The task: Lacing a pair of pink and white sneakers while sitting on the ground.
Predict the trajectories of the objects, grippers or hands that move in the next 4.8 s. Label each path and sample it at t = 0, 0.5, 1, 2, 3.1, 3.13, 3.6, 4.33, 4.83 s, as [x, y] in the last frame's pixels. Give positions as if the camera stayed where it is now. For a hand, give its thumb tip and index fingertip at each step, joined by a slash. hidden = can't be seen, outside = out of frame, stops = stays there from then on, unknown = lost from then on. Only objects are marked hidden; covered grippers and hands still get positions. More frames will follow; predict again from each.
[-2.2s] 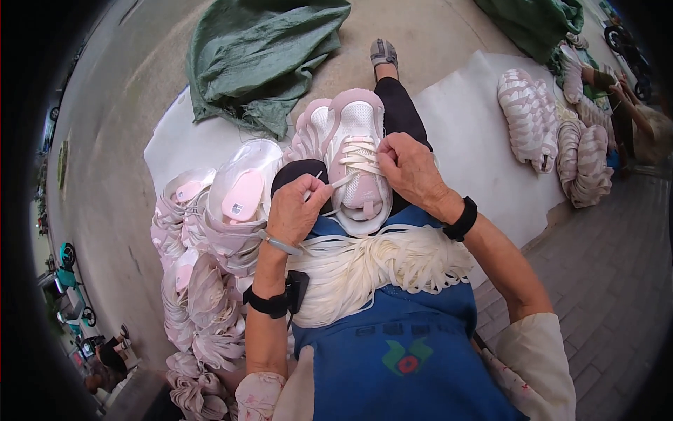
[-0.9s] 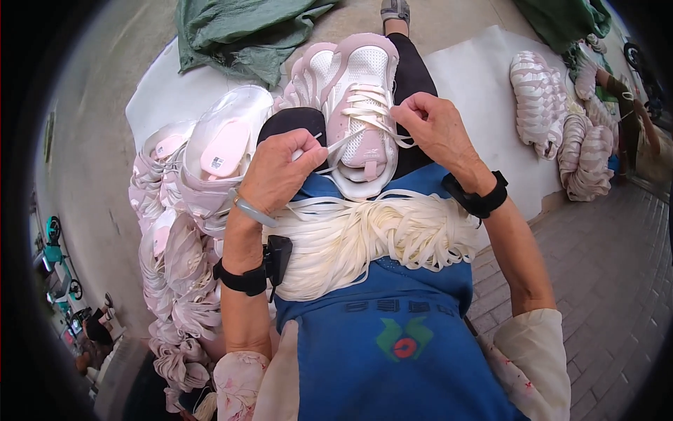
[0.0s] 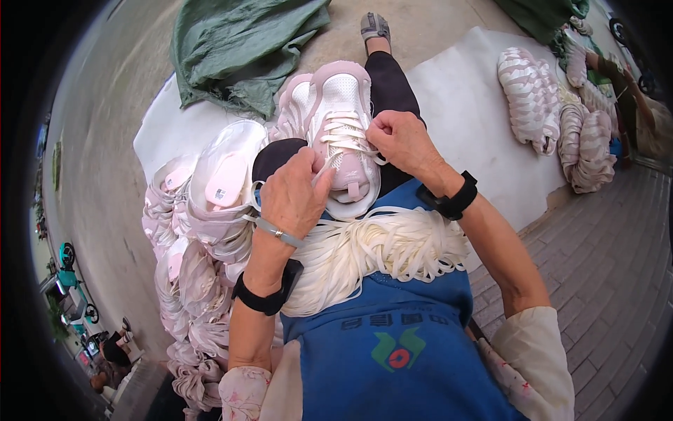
white shoelace: [345, 138] [339, 139] [338, 133] [340, 127] [341, 143] [341, 143] [332, 146] [325, 153] [328, 151]
left hand: [328, 169]/[311, 169] [299, 171]/[292, 170] [330, 141]/[314, 147] [334, 135]/[317, 141] [295, 168]/[289, 173] [290, 167]/[284, 172] [259, 184]/[268, 174] [253, 191]/[247, 199] [321, 225]/[317, 233]
right hand: [366, 131]/[374, 136] [368, 136]/[374, 141] [353, 142]/[358, 134] [354, 145]/[357, 135] [405, 180]/[411, 181] [403, 180]/[409, 181] [374, 226]/[376, 220] [400, 234]/[403, 233] [352, 224]/[358, 228]

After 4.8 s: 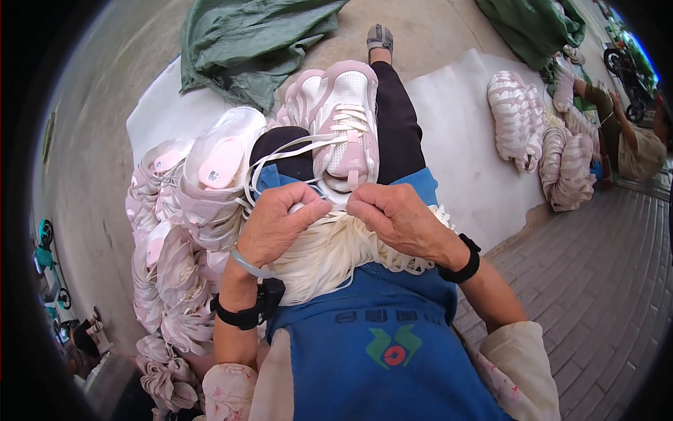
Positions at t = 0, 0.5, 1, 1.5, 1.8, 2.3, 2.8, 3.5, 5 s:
white shoelace: [339, 136] [339, 137] [349, 121] [348, 120] [350, 122] [346, 121] [346, 124] [350, 124] [347, 130]
left hand: [323, 206]/[316, 215] [328, 205]/[334, 203] [338, 141]/[333, 139] [334, 142]/[329, 137] [336, 143]/[331, 140] [333, 141]/[327, 141] [334, 148]/[330, 145] [339, 139]/[334, 132] [334, 148]/[348, 154]
right hand: [355, 206]/[358, 211] [352, 197]/[353, 208] [372, 176]/[354, 180] [365, 166]/[347, 180] [353, 161]/[339, 178] [353, 160]/[345, 177] [350, 171]/[339, 191] [350, 167]/[344, 189] [364, 148]/[366, 145]

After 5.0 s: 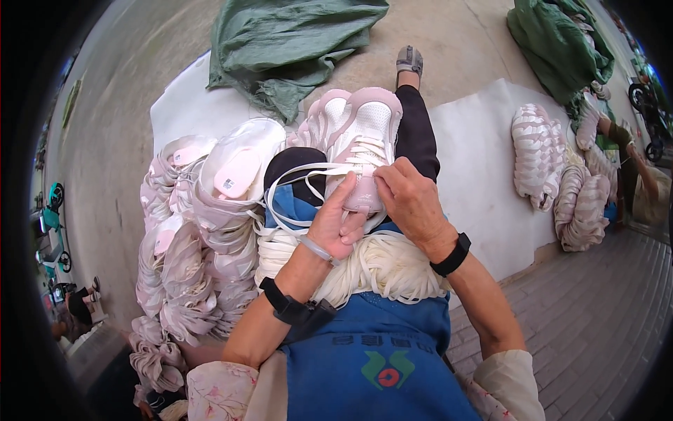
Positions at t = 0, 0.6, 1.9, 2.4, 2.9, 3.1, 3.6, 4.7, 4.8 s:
left hand: [350, 176]/[363, 183] [354, 180]/[359, 190] [327, 204]/[332, 205] [331, 185]/[321, 194] [335, 179]/[327, 190] [334, 178]/[328, 186] [317, 178]/[316, 174] [352, 171]/[356, 164] [353, 171]/[357, 163]
right hand: [379, 181]/[382, 178] [414, 173]/[412, 169] [541, 180]/[538, 183] [375, 170]/[375, 168] [362, 171]/[368, 169] [363, 163]/[369, 164] [365, 183]/[378, 187] [381, 197]/[381, 191] [382, 194]/[382, 188]

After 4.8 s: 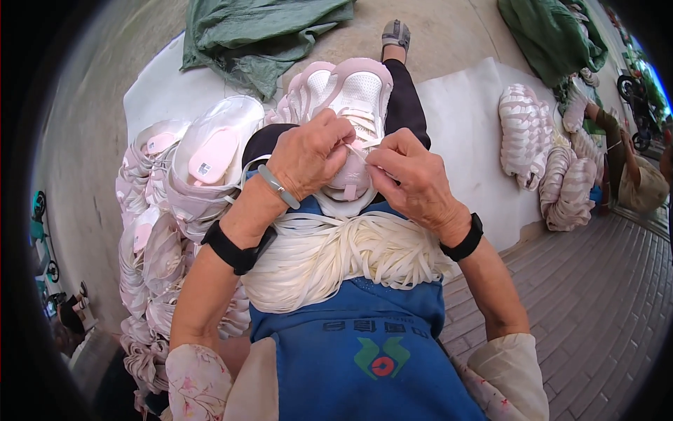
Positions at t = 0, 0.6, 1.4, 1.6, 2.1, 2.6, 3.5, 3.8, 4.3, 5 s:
left hand: [339, 148]/[344, 140] [344, 146]/[340, 147] [343, 147]/[329, 149] [343, 147]/[331, 146] [293, 147]/[291, 146] [186, 115]/[187, 139] [313, 145]/[314, 142] [309, 142]/[308, 136] [319, 140]/[313, 135] [318, 162]/[319, 136]
right hand: [373, 173]/[373, 167] [377, 157]/[377, 150] [456, 162]/[452, 150] [474, 178]/[471, 168] [398, 161]/[396, 147] [404, 166]/[397, 162] [355, 155]/[354, 151] [393, 162]/[395, 163] [390, 155]/[391, 156] [377, 164]/[390, 154]

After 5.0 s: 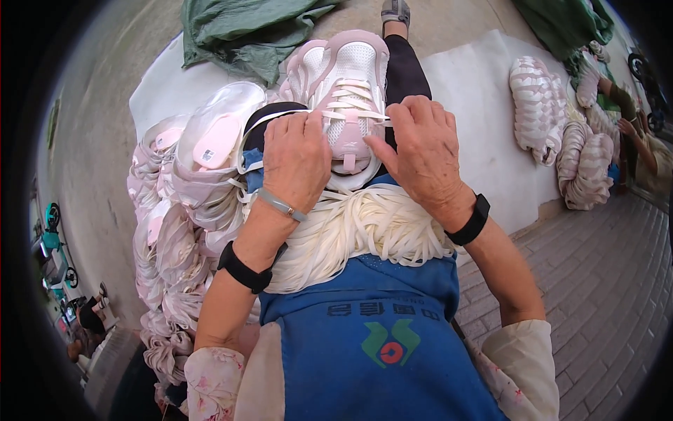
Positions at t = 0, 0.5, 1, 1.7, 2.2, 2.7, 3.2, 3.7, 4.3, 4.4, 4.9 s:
left hand: [320, 136]/[319, 110] [317, 127]/[327, 104] [333, 120]/[341, 109] [326, 145]/[324, 140] [338, 224]/[337, 214] [337, 262]/[332, 250] [343, 226]/[333, 190] [377, 197]/[374, 174] [130, 189]/[140, 182] [115, 208]/[122, 203] [313, 142]/[302, 126]
right hand: [380, 134]/[393, 123] [383, 133]/[390, 127] [376, 143]/[377, 126] [372, 137]/[375, 132] [374, 253]/[371, 247] [371, 283]/[360, 274] [369, 226]/[362, 210] [388, 188]/[387, 168] [490, 180]/[476, 179] [507, 163]/[497, 160] [371, 120]/[386, 113]

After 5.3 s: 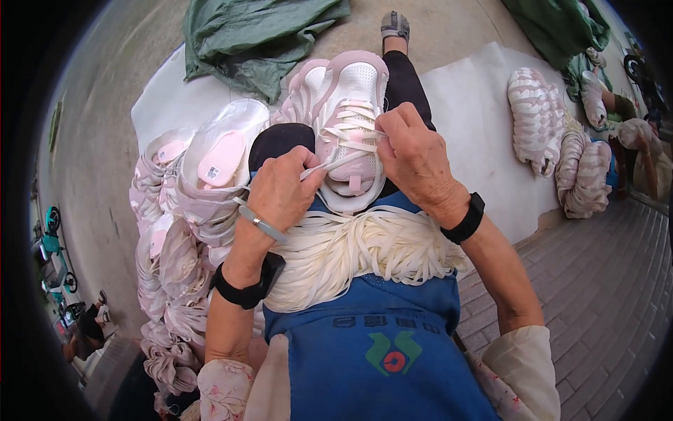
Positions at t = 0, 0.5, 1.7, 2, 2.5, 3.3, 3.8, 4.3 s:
left hand: [320, 172]/[308, 166] [311, 157]/[301, 157] [315, 152]/[315, 149] [313, 152]/[320, 150] [313, 149]/[321, 145] [314, 149]/[309, 147] [327, 168]/[320, 152] [324, 160]/[335, 148]
right hand: [383, 142]/[384, 129] [397, 135]/[393, 126] [411, 165]/[404, 160] [397, 155]/[392, 151] [393, 156]/[394, 154] [392, 154]/[395, 156] [391, 160]/[392, 161] [379, 166]/[392, 150]

